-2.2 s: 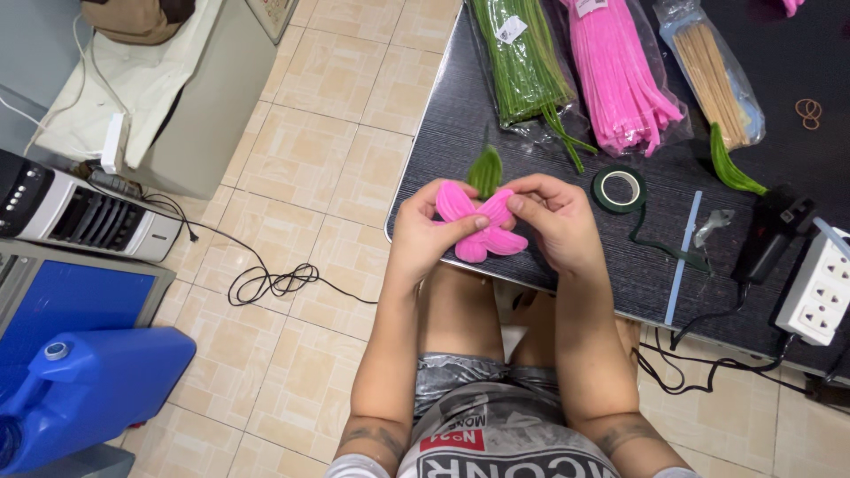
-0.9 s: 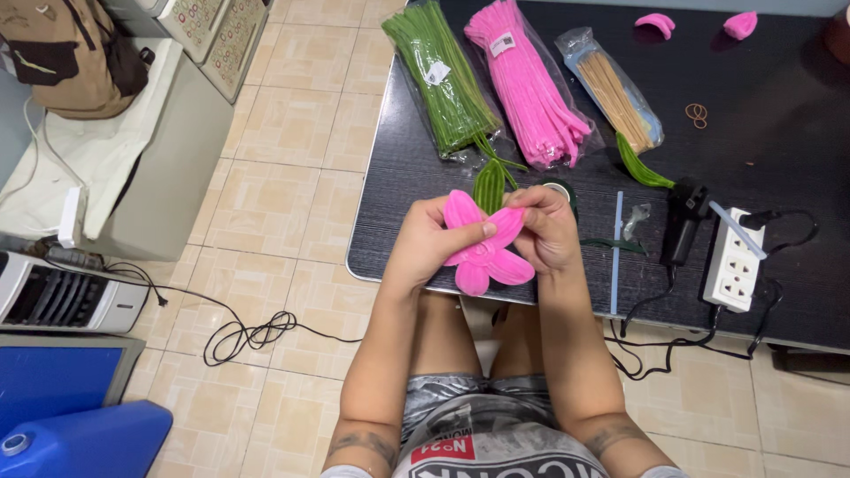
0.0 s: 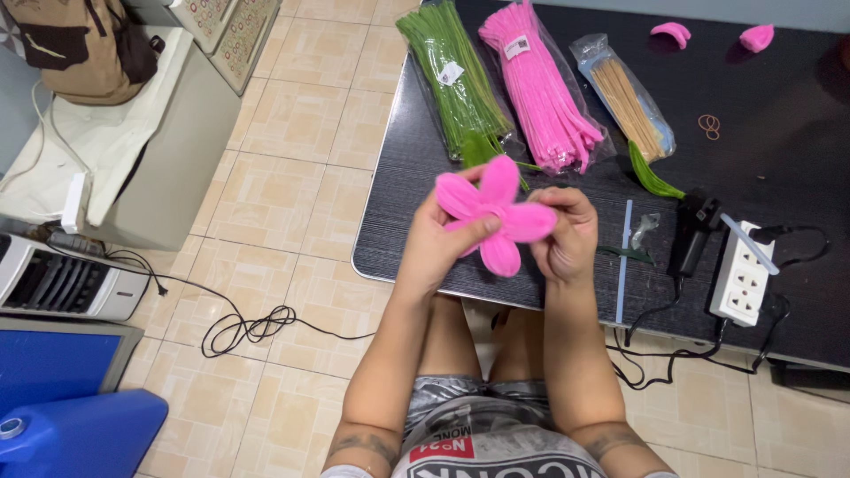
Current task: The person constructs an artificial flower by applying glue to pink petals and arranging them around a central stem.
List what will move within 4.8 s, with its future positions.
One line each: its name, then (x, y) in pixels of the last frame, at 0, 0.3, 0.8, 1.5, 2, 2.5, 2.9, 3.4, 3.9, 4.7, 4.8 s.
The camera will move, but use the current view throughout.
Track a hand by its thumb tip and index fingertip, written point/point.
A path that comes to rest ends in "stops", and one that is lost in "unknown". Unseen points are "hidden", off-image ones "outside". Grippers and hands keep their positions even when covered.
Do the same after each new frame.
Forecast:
pink pipe-cleaner flower with green leaf and stem: (493, 216) (487, 214) (481, 232) (492, 239) (501, 246) (494, 244) (488, 236) (479, 235) (462, 220) stops
left hand: (492, 216)/(480, 176) (494, 216)/(490, 196) (504, 238)/(506, 217) (515, 241)/(514, 227) (522, 252)/(524, 240) (510, 242)/(514, 235) (505, 238)/(506, 219) (496, 238)/(497, 219) (481, 232)/(477, 201) (483, 233)/(474, 190) (484, 231)/(474, 191)
right hand: (550, 218)/(549, 201) (538, 228)/(534, 195) (537, 231)/(521, 210) (560, 231)/(540, 222) (568, 236)/(555, 236) (565, 227)/(547, 232) (535, 219)/(528, 224) (558, 191)/(530, 219) (549, 216)/(531, 205) (511, 243)/(523, 234) (515, 243)/(526, 234)

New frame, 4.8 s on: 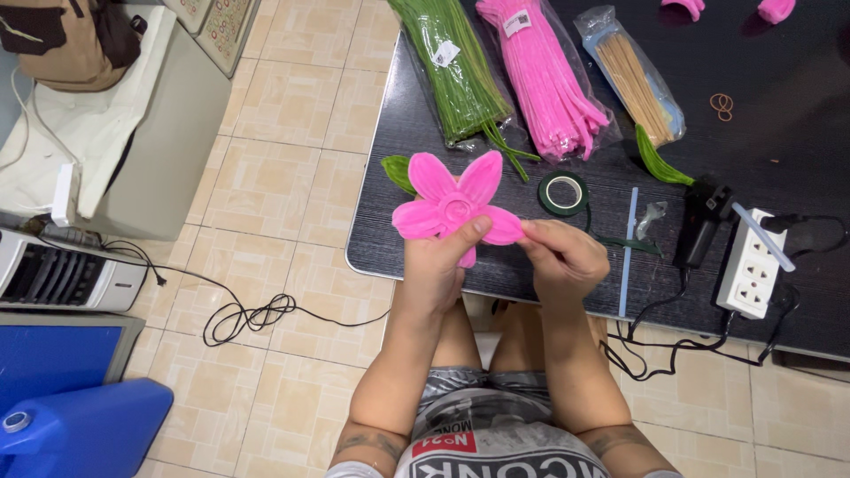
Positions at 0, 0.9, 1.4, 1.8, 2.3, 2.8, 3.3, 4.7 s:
pink pipe-cleaner flower with green leaf and stem: (456, 208) (468, 214) (473, 215) (479, 216) (479, 217) (470, 216) (468, 217) (465, 207)
left hand: (485, 221)/(474, 178) (499, 224)/(478, 190) (503, 224)/(484, 195) (506, 227)/(488, 194) (507, 224)/(488, 189) (491, 216)/(475, 189) (485, 212)/(484, 185) (504, 263)/(453, 202)
right hand: (518, 231)/(530, 222) (537, 234)/(545, 228) (535, 237)/(545, 222) (546, 236)/(550, 228) (545, 235)/(552, 232) (548, 217)/(517, 225) (542, 212)/(525, 225) (530, 209)/(525, 201)

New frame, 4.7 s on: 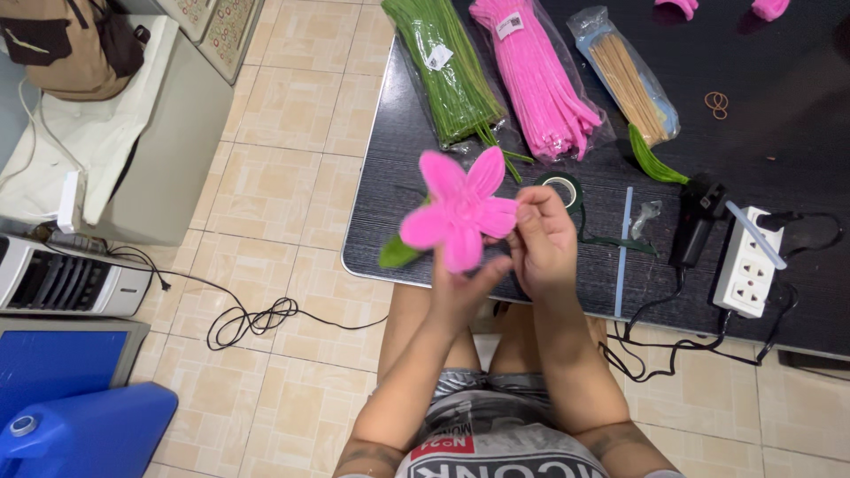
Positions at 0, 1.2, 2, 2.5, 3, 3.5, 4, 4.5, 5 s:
pink pipe-cleaner flower with green leaf and stem: (461, 208) (444, 207) (454, 207) (455, 206) (464, 203) (490, 174) (432, 207) (426, 212) (430, 215)
left hand: (501, 263)/(449, 204) (462, 214)/(435, 191) (486, 223)/(446, 180) (460, 212)/(447, 184) (461, 216)/(453, 195) (443, 272)/(442, 194) (445, 205)/(430, 177) (451, 219)/(444, 193) (465, 219)/(448, 191)
right hand: (526, 209)/(521, 201) (493, 236)/(506, 223) (502, 233)/(516, 232) (528, 225)/(505, 223) (541, 210)/(514, 213) (508, 212)/(501, 199) (483, 234)/(480, 199) (489, 227)/(492, 215) (490, 227)/(499, 216)

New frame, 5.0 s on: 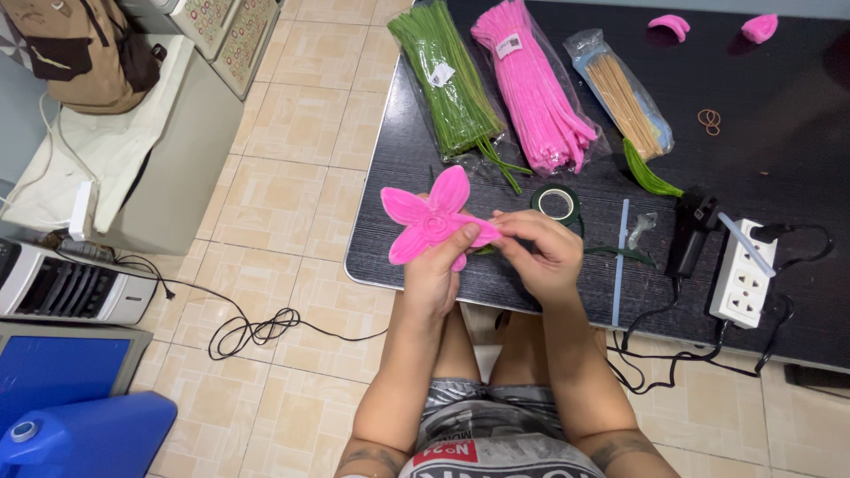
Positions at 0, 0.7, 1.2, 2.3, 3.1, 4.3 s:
pink pipe-cleaner flower with green leaf and stem: (434, 223) (437, 225) (443, 226) (450, 226) (453, 226) (442, 212)
left hand: (468, 227)/(452, 201) (470, 231)/(447, 195) (464, 222)/(446, 200) (455, 217)/(453, 199) (449, 217)/(459, 197) (415, 262)/(433, 190)
right hand: (492, 235)/(501, 225) (503, 246)/(502, 225) (514, 231)/(499, 231) (515, 228)/(498, 229) (519, 226)/(505, 229) (490, 232)/(480, 223)

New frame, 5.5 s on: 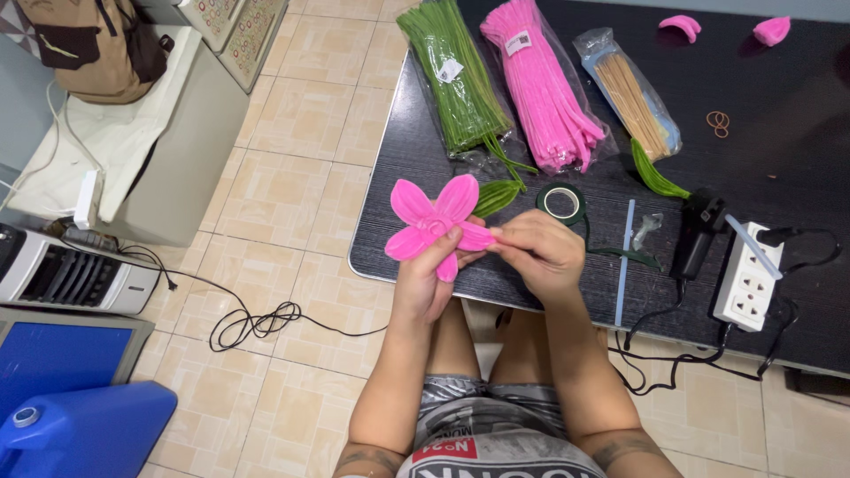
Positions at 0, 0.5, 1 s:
left hand: (452, 228)/(469, 216) (458, 232)/(469, 212) (457, 226)/(448, 198)
right hand: (491, 243)/(500, 232) (507, 238)/(508, 219) (513, 229)/(494, 230)

